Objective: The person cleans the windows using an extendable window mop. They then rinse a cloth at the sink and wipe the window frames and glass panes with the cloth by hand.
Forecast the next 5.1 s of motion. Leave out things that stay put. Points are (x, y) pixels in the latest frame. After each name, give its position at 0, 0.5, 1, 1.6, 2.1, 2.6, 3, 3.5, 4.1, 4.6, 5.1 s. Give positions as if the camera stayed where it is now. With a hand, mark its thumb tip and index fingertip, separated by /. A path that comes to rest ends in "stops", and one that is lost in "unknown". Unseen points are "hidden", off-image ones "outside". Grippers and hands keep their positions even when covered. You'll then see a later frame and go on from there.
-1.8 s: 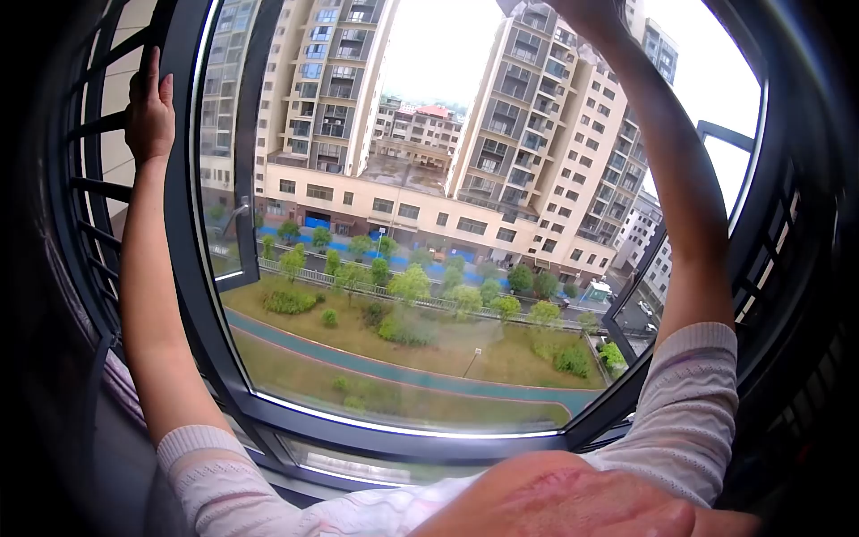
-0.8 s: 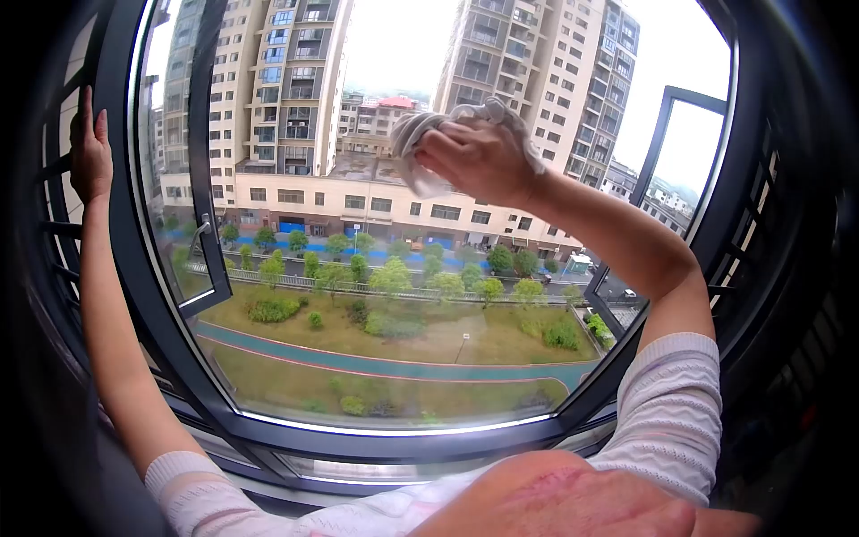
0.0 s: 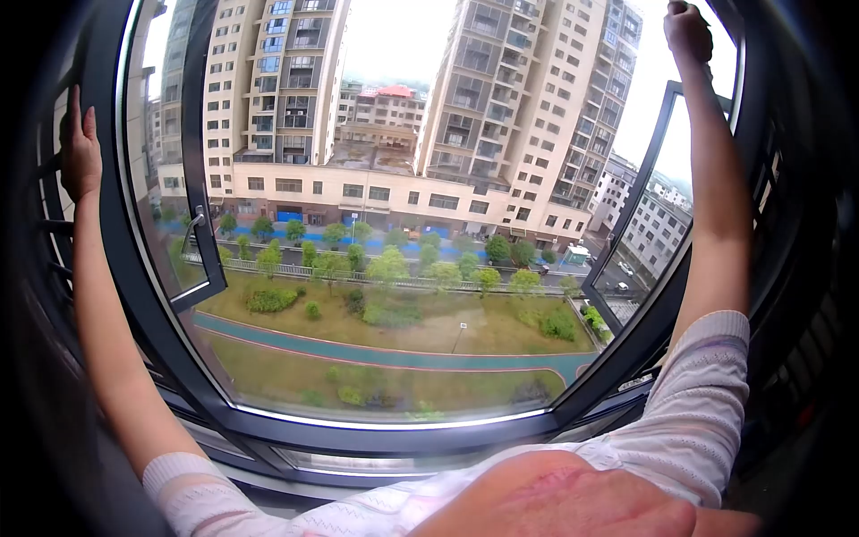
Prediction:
light grey cleaning cloth: (679, 9) outside (525, 79) (398, 114) (449, 200) (554, 145) (624, 112) (685, 86) (467, 291) (485, 344) (554, 337)
right hand: outside outside (464, 32)/(471, 13) (411, 118)/(426, 115) (430, 184)/(434, 179) unknown

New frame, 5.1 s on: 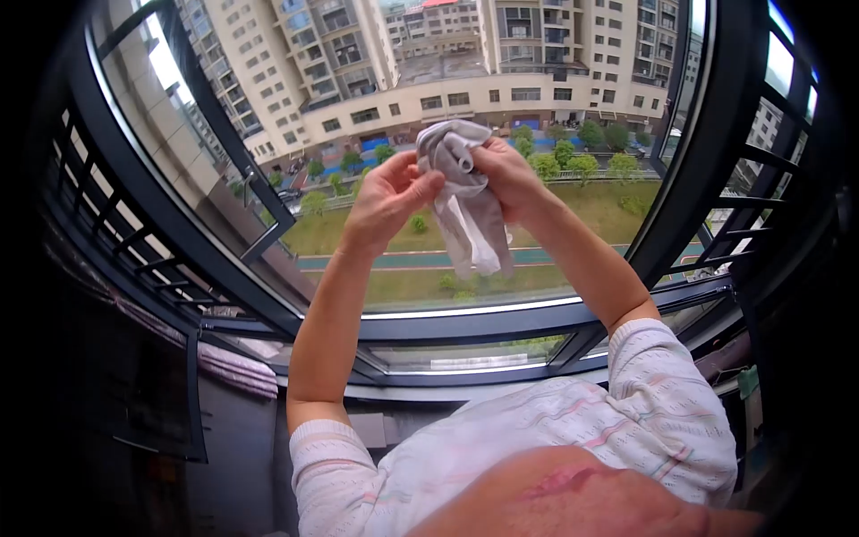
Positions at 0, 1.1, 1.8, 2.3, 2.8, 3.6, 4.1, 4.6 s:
light grey cleaning cloth: (463, 192) (634, 12) (669, 10) hidden hidden (159, 6) (132, 99) (157, 132)
left hand: (425, 168)/(436, 159) (671, 35)/(684, 5) (684, 56)/(705, 38) unknown
right hand: (458, 138)/(441, 140) (732, 70)/(755, 51) (740, 76)/(756, 51) stops

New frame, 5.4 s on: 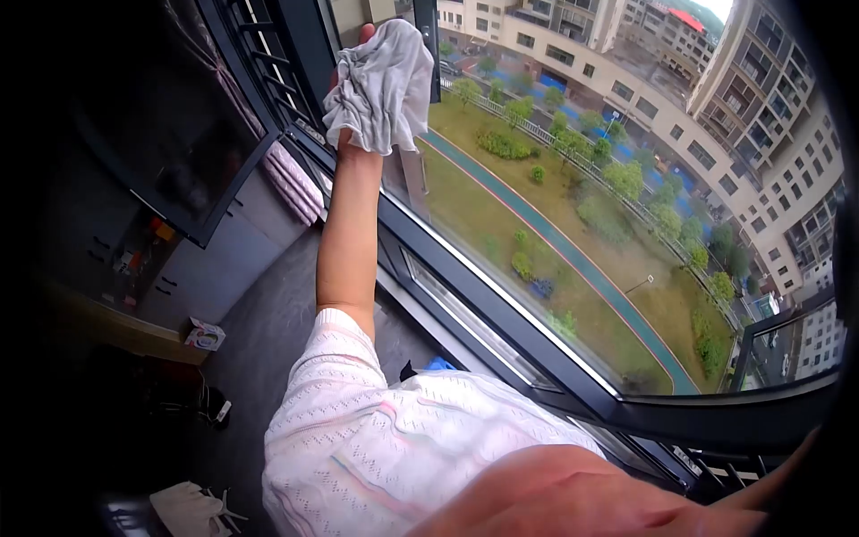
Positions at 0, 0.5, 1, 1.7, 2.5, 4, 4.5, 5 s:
light grey cleaning cloth: (381, 87) (384, 124) (405, 171) (425, 213) (390, 264) (520, 376) (511, 366) (494, 370)
left hand: (342, 59)/(368, 30) (352, 69)/(384, 44) unknown

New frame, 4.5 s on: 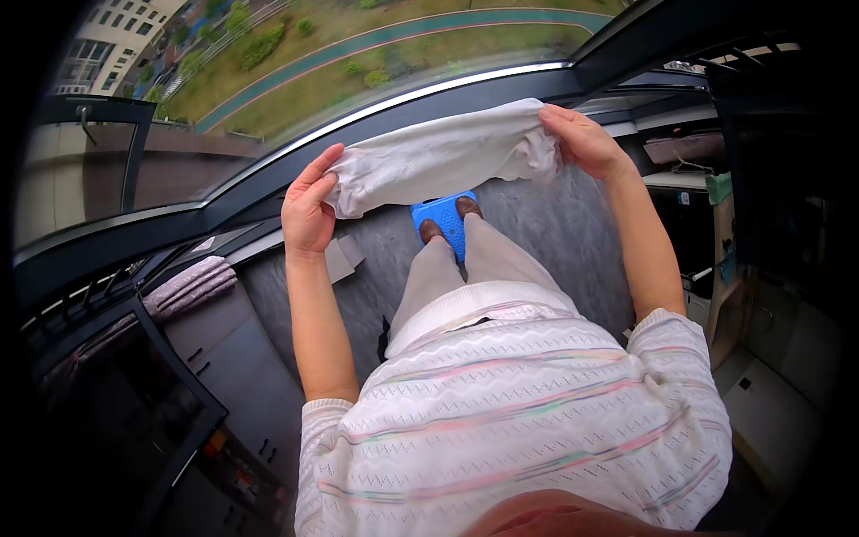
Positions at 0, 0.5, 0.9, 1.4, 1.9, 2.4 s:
light grey cleaning cloth: (443, 157) (440, 175) (462, 158) (463, 183) (510, 128) (518, 95)
left hand: (332, 176)/(336, 146) (477, 232)/(511, 200) (471, 222)/(489, 190) (452, 210)/(453, 199) (479, 112)/(473, 105) (525, 116)/(540, 94)
right hand: (541, 112)/(521, 116) (487, 146)/(468, 151) (487, 130)/(452, 137) (472, 174)/(458, 162) (537, 118)/(530, 114) (530, 226)/(531, 215)

